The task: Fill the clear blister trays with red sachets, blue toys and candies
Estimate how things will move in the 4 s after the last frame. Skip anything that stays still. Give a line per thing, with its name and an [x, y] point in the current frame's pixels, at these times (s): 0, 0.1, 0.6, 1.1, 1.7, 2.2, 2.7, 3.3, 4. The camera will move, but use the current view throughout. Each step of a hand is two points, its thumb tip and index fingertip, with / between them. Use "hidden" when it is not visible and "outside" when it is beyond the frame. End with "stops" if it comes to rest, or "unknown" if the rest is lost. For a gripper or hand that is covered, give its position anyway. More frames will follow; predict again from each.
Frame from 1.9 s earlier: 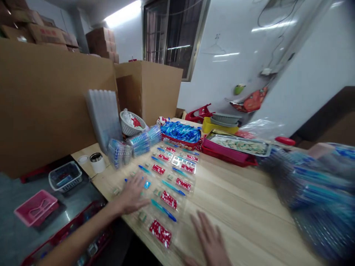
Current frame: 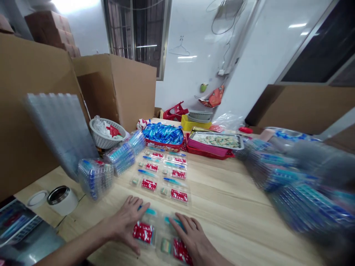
clear blister tray with red sachet: [156, 155] [156, 155] [156, 155] [156, 155] [156, 155] [156, 155] [158, 155] [155, 156] [155, 183]
clear blister tray with red sachet: [177, 159] [177, 159] [177, 159] [177, 159] [177, 159] [178, 159] [178, 165] [186, 196] [185, 196]
clear blister tray with red sachet: [149, 166] [149, 166] [149, 166] [148, 177] [154, 175] [157, 183] [155, 182] [155, 182] hidden
clear blister tray with red sachet: [175, 173] [175, 173] [175, 173] [176, 173] [174, 181] [184, 194] [184, 194] hidden hidden
clear blister tray with red sachet: [177, 245] [181, 247] [196, 231] stops
clear blister tray with red sachet: [140, 231] [143, 234] [142, 222] stops
left hand: [139, 259]/[150, 207] [144, 252]/[154, 203] [152, 197]/[155, 173] [151, 189]/[156, 164] [155, 185]/[160, 163] [158, 195]/[165, 169] [161, 164]/[161, 148] [157, 165]/[157, 149] [157, 195]/[159, 168]
right hand: outside/[169, 219] outside/[173, 218] [168, 203]/[170, 180] [174, 201]/[172, 171] [175, 191]/[173, 168] [179, 171]/[180, 155] [181, 170]/[179, 153] [193, 206]/[183, 175] [187, 208]/[187, 180]

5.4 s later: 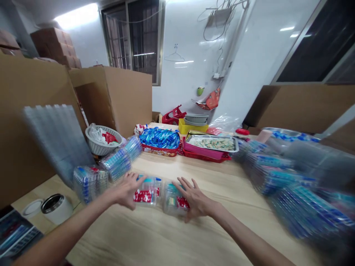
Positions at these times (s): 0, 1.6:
clear blister tray with red sachet: [179, 200] [160, 195]
left hand: [131, 208]/[147, 177] [148, 189]/[145, 182]

